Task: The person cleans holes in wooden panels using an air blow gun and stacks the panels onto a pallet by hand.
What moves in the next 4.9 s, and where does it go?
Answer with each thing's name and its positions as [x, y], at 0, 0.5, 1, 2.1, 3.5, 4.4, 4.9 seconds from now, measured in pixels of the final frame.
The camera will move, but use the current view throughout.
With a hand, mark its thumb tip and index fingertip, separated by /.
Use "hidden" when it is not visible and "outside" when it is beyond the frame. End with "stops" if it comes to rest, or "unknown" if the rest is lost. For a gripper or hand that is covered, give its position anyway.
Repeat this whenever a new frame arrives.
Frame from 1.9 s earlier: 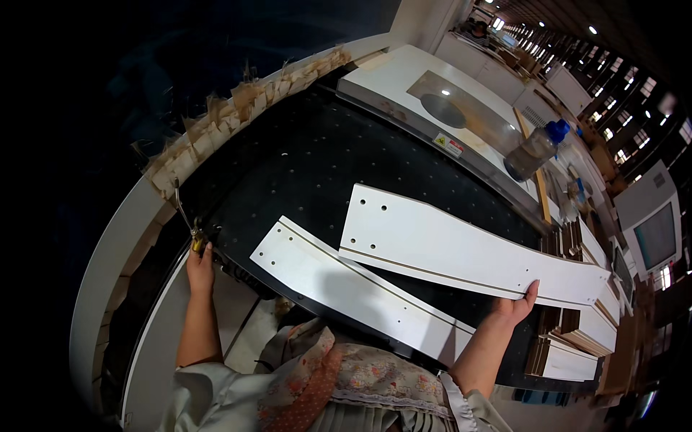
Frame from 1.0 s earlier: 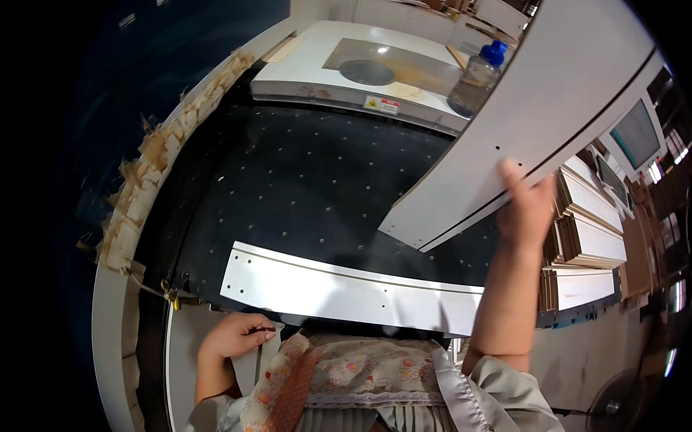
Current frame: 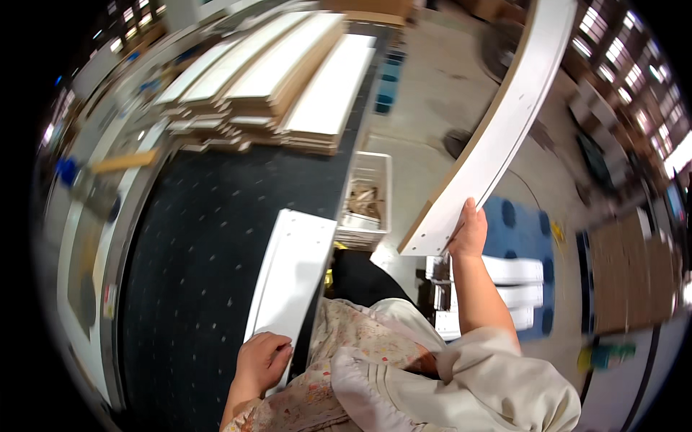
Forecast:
white drilled curved panel: [508, 124] [499, 296] [503, 299] [480, 326] hidden hidden hidden
white drilled curved panel: [279, 308] [279, 308] [279, 308] [279, 308] [273, 322] [212, 345] [196, 337]
left hand: [290, 350]/[287, 344] [345, 311]/[348, 306] [255, 314]/[251, 311] [226, 314]/[217, 313] [285, 340]/[248, 313] [275, 431]/outside outside
right hand: [471, 200]/[463, 195] [477, 314]/[465, 328] [488, 304]/[475, 310] [452, 335]/[442, 343] [405, 202]/[403, 201] [214, 340]/[193, 320] [205, 333]/[174, 314]

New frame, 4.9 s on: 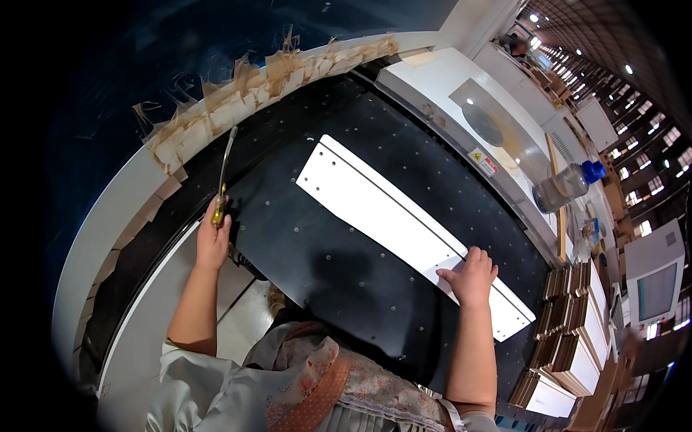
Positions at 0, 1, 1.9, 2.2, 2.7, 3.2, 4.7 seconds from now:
white drilled curved panel: [422, 241] hidden [423, 241] [425, 242] [424, 252] [435, 252] [518, 297]
brass air blow gun: [220, 208] [274, 214] [271, 234] [262, 227] [254, 241] [253, 247] [336, 283]
left hand: [227, 217]/[221, 197] [272, 228]/[259, 219] [263, 249]/[251, 238] [256, 240]/[244, 232] [250, 252]/[238, 237] [253, 260]/[245, 245] [319, 289]/[309, 278]

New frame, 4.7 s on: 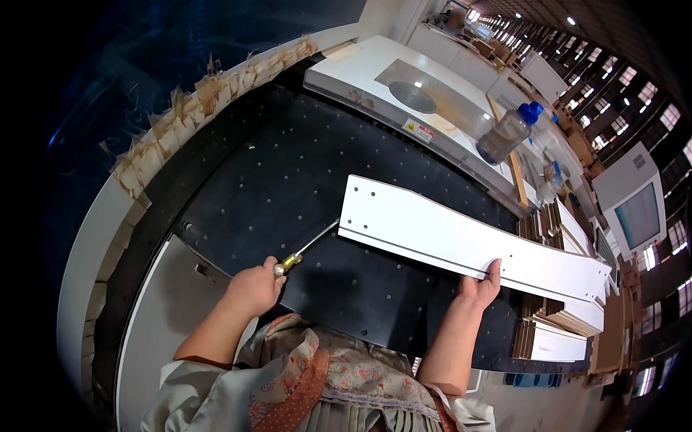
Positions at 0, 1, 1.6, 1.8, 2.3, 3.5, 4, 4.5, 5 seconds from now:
white drilled curved panel: [484, 248] [490, 254] [489, 254] [488, 253] [488, 255] [490, 261] [497, 264] [524, 262] [560, 212]
brass air blow gun: [288, 264] [292, 277] [294, 267] [296, 266] [306, 269] [288, 252] [170, 215] [167, 227] [167, 235]
left hand: [281, 278]/[270, 270] [287, 291]/[278, 284] [289, 282]/[278, 275] [290, 282]/[280, 275] [298, 285]/[287, 277] [284, 269]/[271, 264] [181, 220]/[174, 209] [178, 233]/[173, 221] [214, 294]/[207, 284]
right hand: [499, 259]/[496, 251] [496, 262]/[495, 254] [496, 263]/[495, 255] [497, 262]/[496, 254] [497, 264]/[497, 255] [499, 268]/[500, 258] [517, 273]/[515, 265] [550, 271]/[549, 260] [545, 231]/[560, 217]

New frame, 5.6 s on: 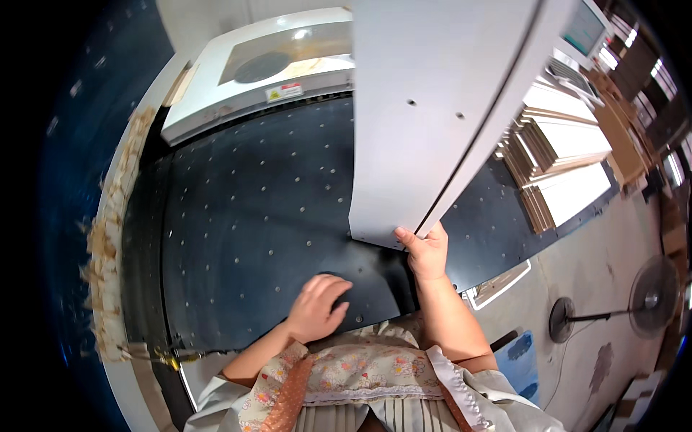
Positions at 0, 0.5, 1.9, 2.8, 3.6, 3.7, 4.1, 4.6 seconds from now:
white drilled curved panel: [443, 92] [634, 242] [495, 350] [543, 341] outside outside outside outside
left hand: [342, 303]/[345, 284] [345, 282]/[349, 270] [513, 351]/[520, 341] [526, 228]/[524, 226] [395, 242]/[392, 230] [389, 236]/[386, 225] [376, 219]/[373, 209] [383, 231]/[381, 223]
right hand: [401, 230]/[409, 214] [567, 279]/[567, 263] [465, 363]/[465, 362] [484, 368]/[478, 370] outside/[395, 428] outside/[397, 424] [420, 420]/[427, 408] [408, 426]/[406, 411]

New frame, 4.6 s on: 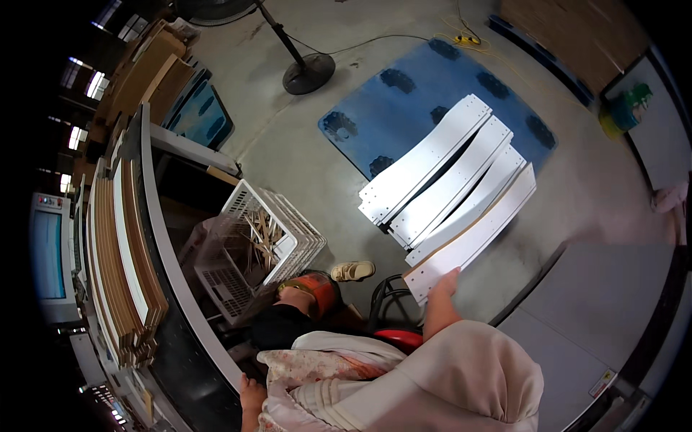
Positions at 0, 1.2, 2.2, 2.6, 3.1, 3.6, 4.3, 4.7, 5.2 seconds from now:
white drilled curved panel: [484, 231] [475, 214] [467, 208] [467, 208] hidden hidden hidden hidden hidden
thin wooden offcut strip: hidden hidden hidden hidden hidden hidden hidden [271, 431] [268, 402]
left hand: [262, 388]/[259, 388] [258, 406]/[253, 403] [267, 410]/[259, 406] [277, 382]/[276, 379] outside outside outside outside outside
right hand: [462, 267]/[444, 270] [444, 267]/[458, 266] [378, 304]/[382, 296] [326, 305]/[328, 303] [241, 398]/[241, 396] [244, 389]/[229, 383] [240, 384]/[224, 379] [241, 359]/[231, 355] [245, 372]/[237, 373]

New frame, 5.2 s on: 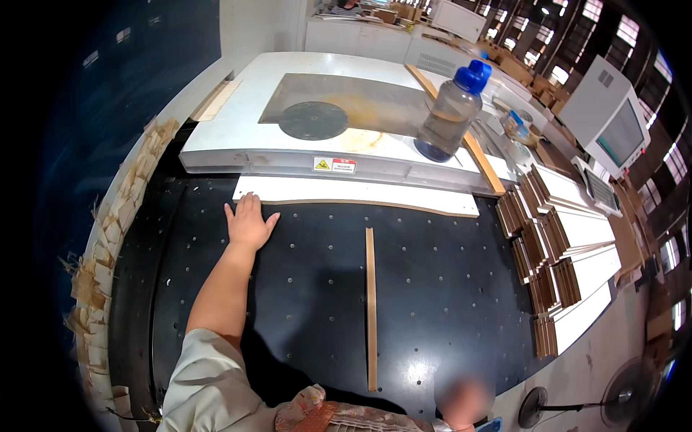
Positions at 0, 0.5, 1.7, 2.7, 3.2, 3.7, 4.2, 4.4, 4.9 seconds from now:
white drilled curved panel: [357, 194] [361, 195] [318, 224] [392, 336] [364, 367] stops
white undrilled grooved panel: [584, 315] [584, 315] [584, 315] [580, 319] [536, 366] [461, 376] [321, 312] [302, 276] [307, 254]
left hand: [276, 215]/[255, 195] [268, 215]/[256, 198] [299, 232]/[286, 216] [315, 339]/[317, 321] [441, 375]/[446, 370] [244, 359]/[262, 342] [158, 341]/[170, 325] [163, 306]/[172, 297] [274, 291]/[269, 260]
right hand: [452, 390]/[458, 385] [444, 396]/[450, 390] [475, 393]/[483, 383] [551, 345]/[554, 343] [451, 408]/[457, 394] [507, 387]/[503, 374] [402, 309]/[394, 304] [400, 325]/[391, 310] [399, 420]/[392, 414]

